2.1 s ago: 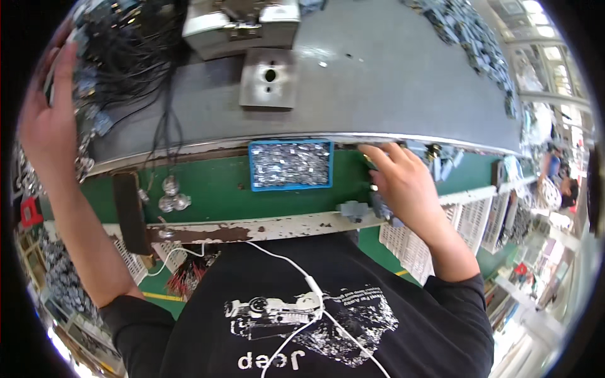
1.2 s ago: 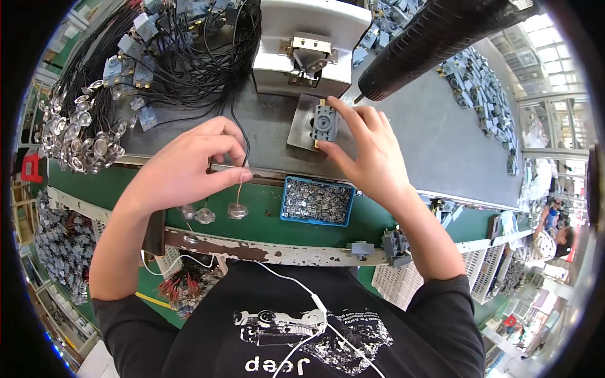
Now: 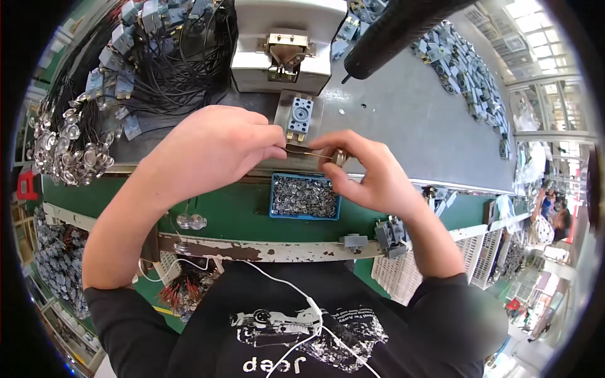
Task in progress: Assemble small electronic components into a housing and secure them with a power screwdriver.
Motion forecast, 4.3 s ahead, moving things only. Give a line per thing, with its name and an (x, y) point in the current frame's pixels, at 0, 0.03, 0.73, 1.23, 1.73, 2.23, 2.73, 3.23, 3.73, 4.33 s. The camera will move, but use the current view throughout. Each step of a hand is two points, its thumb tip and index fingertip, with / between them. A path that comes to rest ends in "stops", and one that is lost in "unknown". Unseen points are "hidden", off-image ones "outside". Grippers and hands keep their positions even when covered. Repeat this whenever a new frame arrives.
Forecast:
round metal capsule with black lead: (338, 158) (345, 154) (321, 129) (333, 157) (333, 147) (309, 167) (300, 169) (306, 166) (302, 163) (298, 119)
left hand: (274, 158)/(273, 149) (277, 155)/(277, 146) (272, 145)/(276, 134) (271, 150)/(290, 145) (277, 149)/(298, 143) (268, 171)/(282, 177) (270, 191)/(275, 177) (272, 180)/(277, 164) (272, 184)/(285, 167) (285, 132)/(290, 114)
right hand: (333, 172)/(315, 148) (333, 173)/(318, 146) (330, 127)/(311, 122) (321, 174)/(316, 132) (322, 164)/(320, 125) (308, 180)/(293, 155) (302, 189)/(291, 168) (303, 182)/(307, 157) (301, 182)/(291, 161) (444, 101)/(455, 61)

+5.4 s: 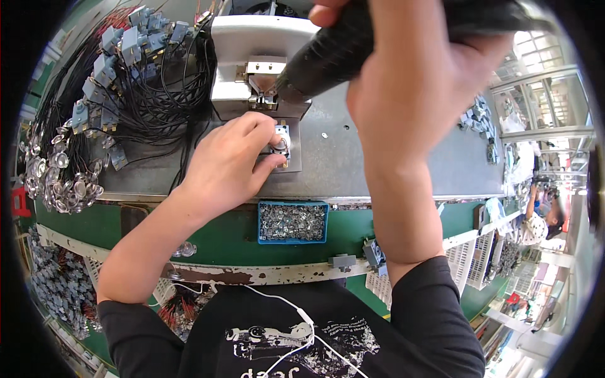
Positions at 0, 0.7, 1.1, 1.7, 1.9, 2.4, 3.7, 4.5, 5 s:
black electric screwdriver: (364, 40) (284, 21) (342, 38) (337, 38) (323, 39) (323, 46) (339, 3) (419, 75) (398, 65)
left hand: (275, 160)/(272, 137) (275, 162)/(270, 142) (277, 160)/(268, 143) (275, 162)/(267, 139) (275, 160)/(267, 137) (275, 164)/(269, 143) (282, 233)/(287, 228) (275, 161)/(269, 151) (276, 160)/(272, 138)
right hand: outside outside outside (264, 3)/outside (245, 23)/outside (227, 33)/outside outside (319, 54)/(361, 18) (284, 62)/(315, 29)

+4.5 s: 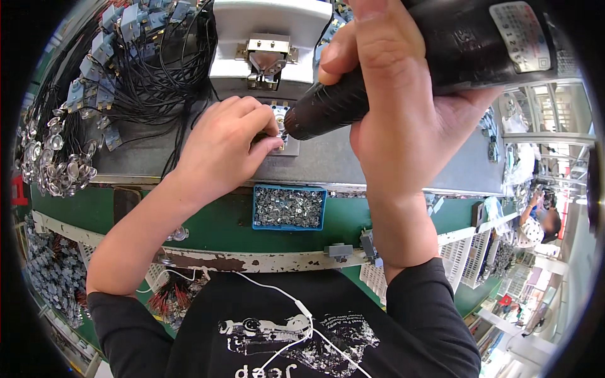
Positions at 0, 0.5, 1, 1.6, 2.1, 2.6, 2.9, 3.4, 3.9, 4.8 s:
black electric screwdriver: (425, 61) (404, 50) (393, 40) (436, 66) hidden hidden hidden (408, 15) stops
gray plastic switch housing: (280, 126) (280, 126) (280, 126) (275, 143) hidden hidden hidden hidden hidden hidden
round metal capsule with black lead: (280, 124) (280, 124) (277, 132) (273, 143) hidden hidden hidden hidden hidden hidden
gray plastic switch housing: hidden hidden hidden hidden (378, 242) (365, 230) (393, 238) (410, 202) (327, 161) (277, 125)
left hand: (273, 142)/(267, 132) (274, 141)/(271, 118) (276, 142)/(277, 112) (266, 161)/(280, 135) unknown
right hand: (325, 26)/outside (289, 32)/(322, 2) (259, 42)/(283, 10) outside (385, 178)/(403, 134) (366, 244)/(359, 212) (381, 234)/(397, 232) (389, 212)/(439, 186) (335, 164)/(328, 123) (290, 146)/(266, 114)

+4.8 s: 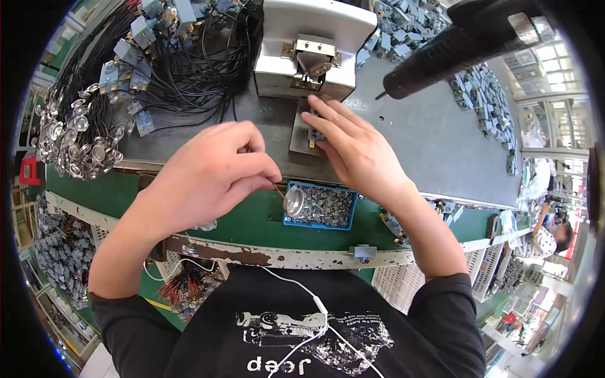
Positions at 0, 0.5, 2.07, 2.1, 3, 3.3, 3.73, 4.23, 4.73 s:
black electric screwdriver: (468, 43) (468, 43) (468, 43) (468, 43) (468, 43) (425, 50) (389, 15) (333, 8) (407, 29)
round metal capsule with black lead: (294, 201) (345, 201) (327, 161) (321, 160) (321, 125) stops
left hand: (256, 189)/(267, 170) (301, 189)/(303, 179) (280, 164)/(301, 167) (279, 166)/(299, 170) (302, 136)/(305, 121) (304, 136)/(302, 125) (306, 136)/(305, 123) (306, 140)/(308, 127) (309, 140)/(307, 124)
right hand: (325, 147)/(306, 115) (331, 210)/(320, 183) (329, 166)/(312, 147) (326, 162)/(308, 145) (519, 92)/(561, 80) (471, 22)/(522, 16) outside unknown

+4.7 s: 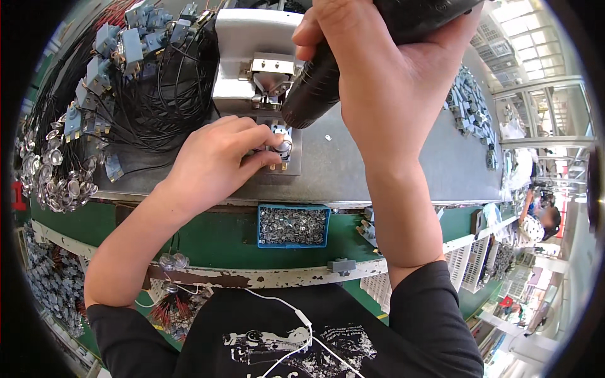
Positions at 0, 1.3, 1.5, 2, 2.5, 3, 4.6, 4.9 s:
black electric screwdriver: (369, 33) (296, 66) (370, 68) (305, 21) (325, 26) (425, 76) (410, 65) (382, 62)
gray plastic switch housing: (281, 146) (281, 146) (281, 146) (281, 146) (281, 146) (281, 146) (281, 146) (274, 160)
left hand: (272, 161)/(269, 144) (270, 161)/(267, 144) (277, 223)/(279, 216) (283, 238)/(293, 233) (264, 157)/(263, 152) (275, 165)/(268, 157) (276, 163)/(275, 134) (270, 169)/(279, 139)
right hand: outside (235, 50)/outside (263, 48)/outside outside unknown

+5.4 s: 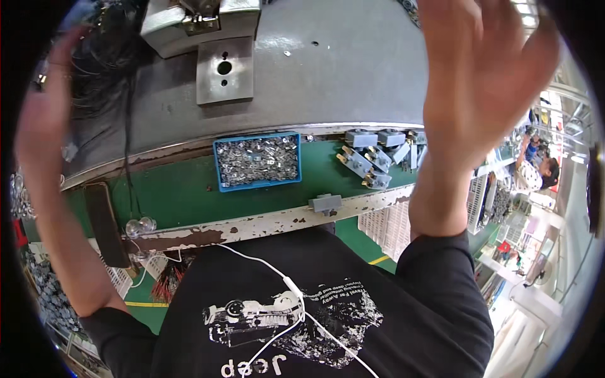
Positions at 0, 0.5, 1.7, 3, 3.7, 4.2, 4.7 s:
gray plastic switch housing: hidden (361, 154) (231, 57) (225, 63) stops
round metal capsule with black lead: hidden hidden (259, 204) (288, 113) (257, 107) (266, 117) (263, 132)
right hand: (383, 77)/(393, 35) (365, 173)/(360, 137) (247, 85)/(239, 38) (281, 128)/(274, 99) (264, 98)/(234, 91) (264, 123)/(247, 108) (267, 122)/(241, 105)

